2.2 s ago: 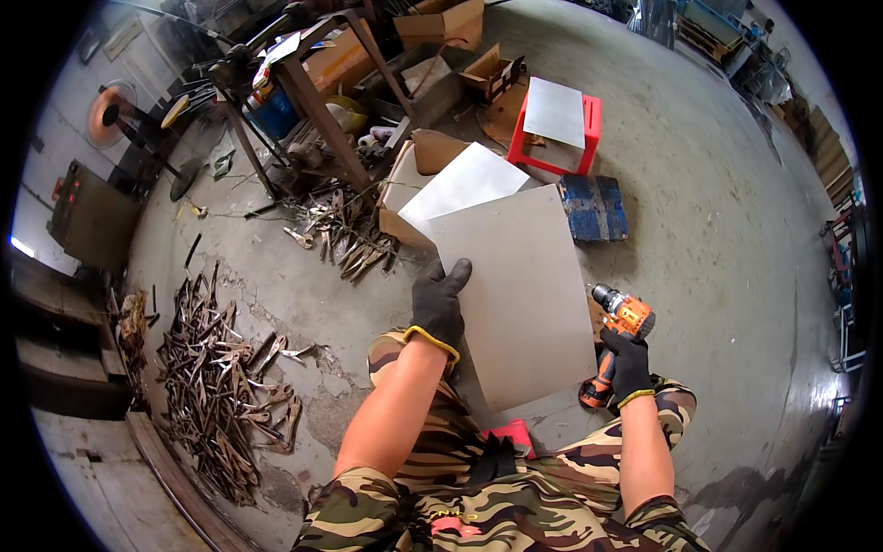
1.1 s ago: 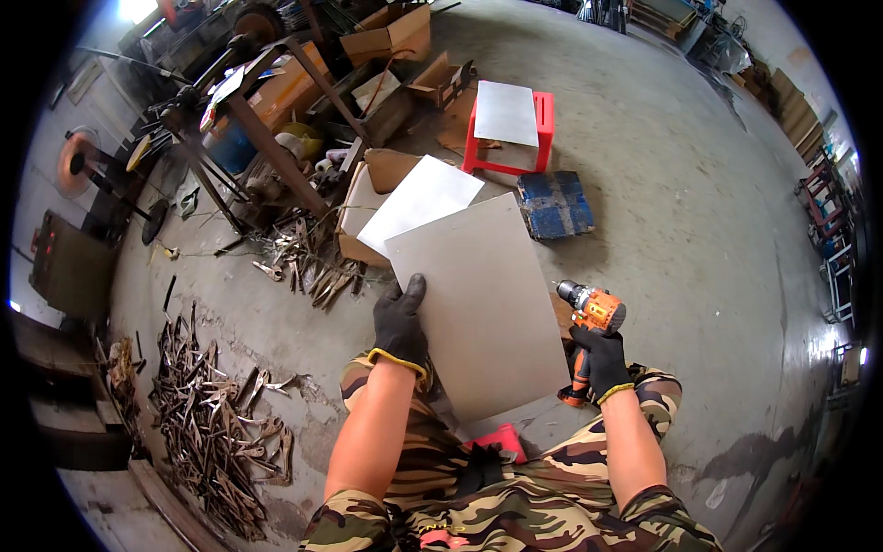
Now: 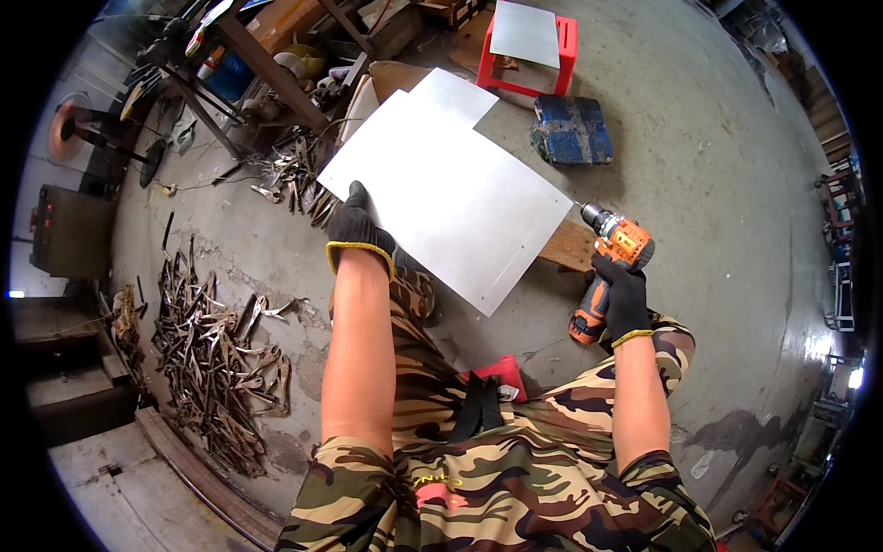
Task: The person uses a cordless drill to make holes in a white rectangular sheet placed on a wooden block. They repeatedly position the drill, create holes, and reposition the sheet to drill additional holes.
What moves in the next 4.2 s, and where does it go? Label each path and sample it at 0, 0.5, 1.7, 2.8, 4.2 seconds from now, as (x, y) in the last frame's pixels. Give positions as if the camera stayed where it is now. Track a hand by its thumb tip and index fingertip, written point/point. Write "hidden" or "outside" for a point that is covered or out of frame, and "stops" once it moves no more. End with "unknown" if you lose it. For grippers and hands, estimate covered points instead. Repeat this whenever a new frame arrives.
white rectangular sheet: (446, 201) (447, 201) (449, 196) (447, 191) (494, 235)
left hand: (351, 184)/(360, 180) (352, 182)/(362, 179) (353, 177)/(359, 175) (358, 173)/(363, 172) (437, 191)/(444, 185)
right hand: (598, 259)/(603, 254) (598, 261)/(602, 253) (597, 258)/(601, 255) (599, 259)/(602, 256) (614, 254)/(622, 245)

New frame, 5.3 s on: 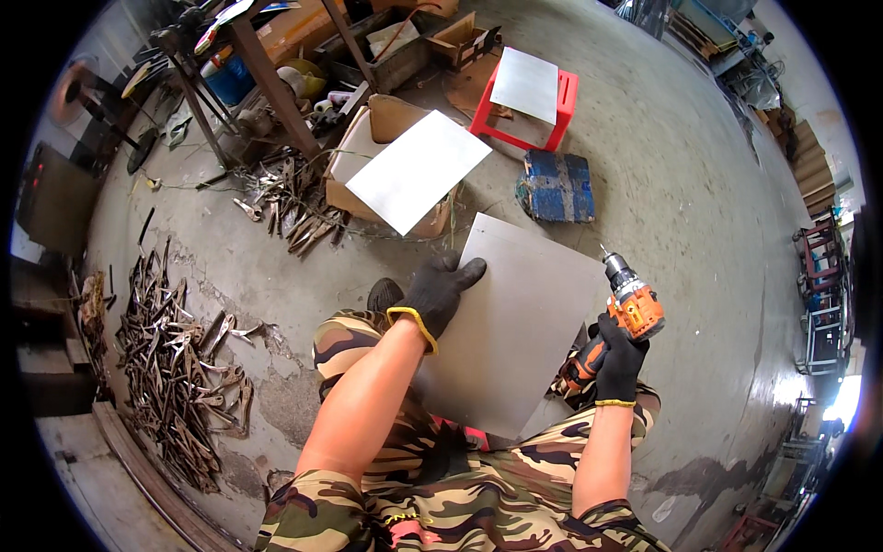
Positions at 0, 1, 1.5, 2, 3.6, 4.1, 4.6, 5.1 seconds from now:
orange cordless drill: (633, 308) (632, 310) (633, 309) (631, 308) (646, 271) (645, 262) (676, 281) (687, 304)
white rectangular sheet: (508, 323) (509, 322) (509, 321) (508, 320) (507, 100) stops
white rectangular sheet: (418, 171) (418, 171) (418, 171) (418, 171) (418, 171) (423, 172) (414, 184) (544, 296)
left hand: (485, 263)/(481, 269) (483, 263)/(482, 266) (482, 259)/(486, 261) (483, 262)/(484, 262) (501, 147)/(502, 148) (404, 217)/(410, 225) (400, 261)/(402, 262) (494, 313)/(492, 312)
right hand: (605, 320)/(617, 308) (603, 320)/(615, 310) (603, 320)/(614, 310) (603, 319)/(613, 310) (618, 282)/(624, 273) (619, 278)/(620, 267) (651, 289)/(652, 273) (663, 308)/(667, 289)

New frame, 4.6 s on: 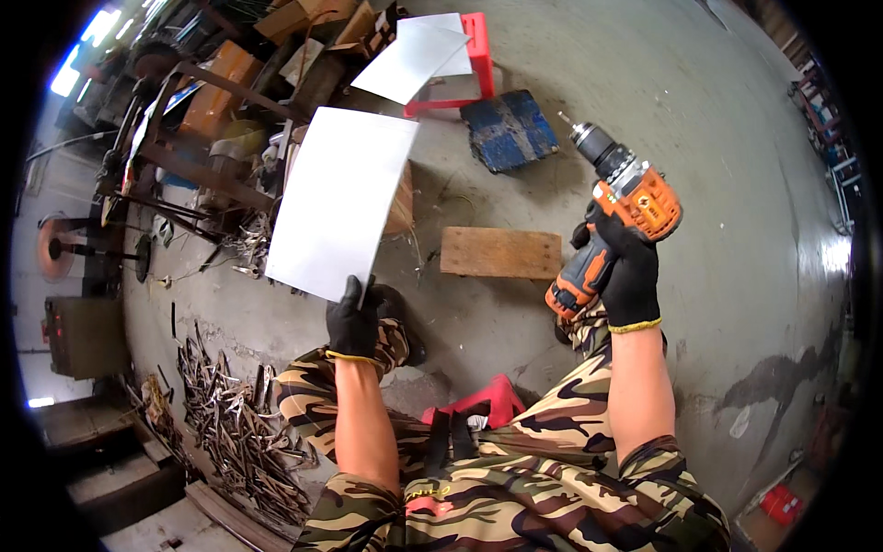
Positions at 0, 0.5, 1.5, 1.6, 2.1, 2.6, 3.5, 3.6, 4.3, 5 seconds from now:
orange cordless drill: (636, 199) (666, 220) (528, 252) (525, 254) (519, 261) (509, 264) (512, 272) (512, 272) (478, 254) (483, 255)
white rectangular sheet: (341, 203) (519, 254) (518, 251) (513, 250) (509, 241) (483, 242) stops
left hand: (356, 277)/(362, 275) (473, 288)/(475, 286) (481, 277)/(478, 286) (481, 274)/(475, 283) (482, 273)/(450, 286) (472, 262)/(495, 251) (484, 262)/(488, 258) (483, 262)/(488, 258) (511, 225)/(499, 222) (510, 230)/(504, 233)
right hand: (603, 220)/(604, 198) (634, 234)/(638, 208) (517, 283)/(525, 272) (516, 285)/(525, 274) (510, 289)/(517, 280) (504, 288)/(509, 273) (509, 295)/(514, 282) (509, 295)/(514, 282) (504, 275)/(507, 262) (514, 255)/(514, 249)

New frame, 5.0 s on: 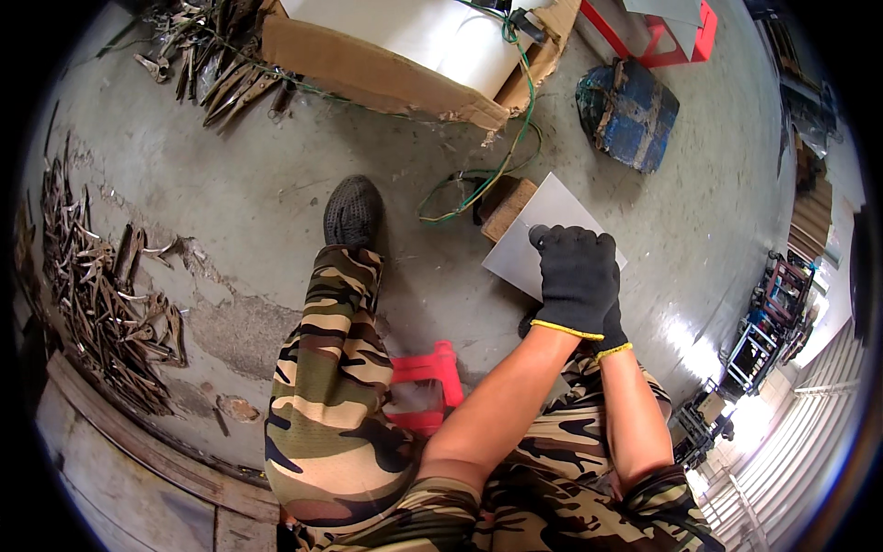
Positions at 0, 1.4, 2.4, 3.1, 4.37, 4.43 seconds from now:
orange cordless drill: (541, 239) (577, 240) (565, 213) (628, 315) (571, 279) (571, 278)
white rectangular sheet: (549, 217) (549, 217) (560, 253) (556, 239) stops
left hand: (606, 261)/(597, 255) (510, 237)/(472, 238) (521, 237)/(500, 233) (514, 216)/(473, 199) (602, 291)/(572, 247) (602, 290)/(571, 246)
right hand: (574, 267)/(569, 251) (571, 278)/(570, 262) (587, 241)/(593, 227) (600, 343)/(607, 322) (586, 284)/(555, 269) (586, 284)/(555, 268)

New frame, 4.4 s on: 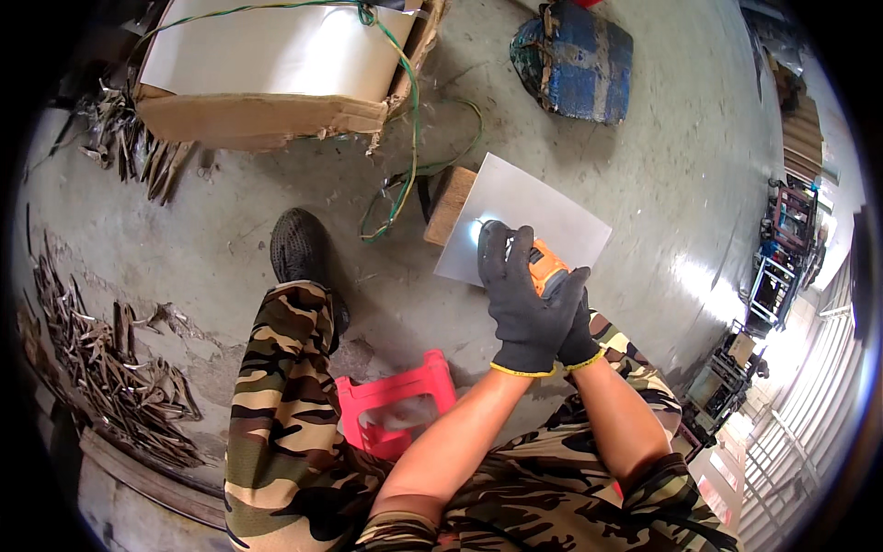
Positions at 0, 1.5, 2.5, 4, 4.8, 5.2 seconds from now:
orange cordless drill: (541, 266) (497, 229) (496, 227) (499, 217) (500, 280) (507, 290)
left hand: (578, 275)/(528, 233) (581, 237)/(559, 202) (576, 228)/(570, 218) (570, 170)/(561, 175) (474, 227)/(436, 216) (473, 230)/(438, 226)
right hand: (564, 268)/(525, 256) (540, 265)/(540, 250) (525, 261)/(530, 243) (546, 235)/(552, 208) (516, 301)/(520, 251) (516, 302)/(522, 264)

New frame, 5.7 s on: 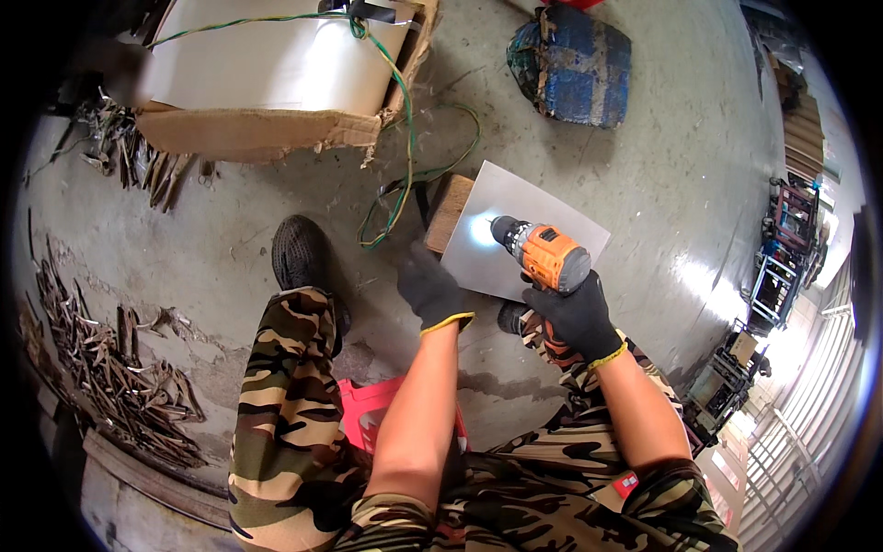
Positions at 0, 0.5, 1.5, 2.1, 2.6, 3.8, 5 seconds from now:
orange cordless drill: (548, 255) (534, 253) (516, 192) (519, 201) (527, 225) (499, 248) (494, 244)
white rectangular sheet: (524, 221) (525, 218) (526, 247) (529, 252) (524, 248) (525, 224) (525, 224)
left hand: (431, 236)/(417, 238) (487, 228)/(425, 225) (487, 238)/(435, 214) (488, 237)/(440, 215) (488, 233)/(444, 215) (582, 290)/(572, 272) (569, 275)/(560, 265)
right hand: (528, 293)/(529, 271) (524, 288)/(526, 272) (543, 227)/(548, 213) (549, 230)/(552, 214) (554, 250)/(557, 239) (526, 319)/(532, 301) (519, 305)/(527, 292)

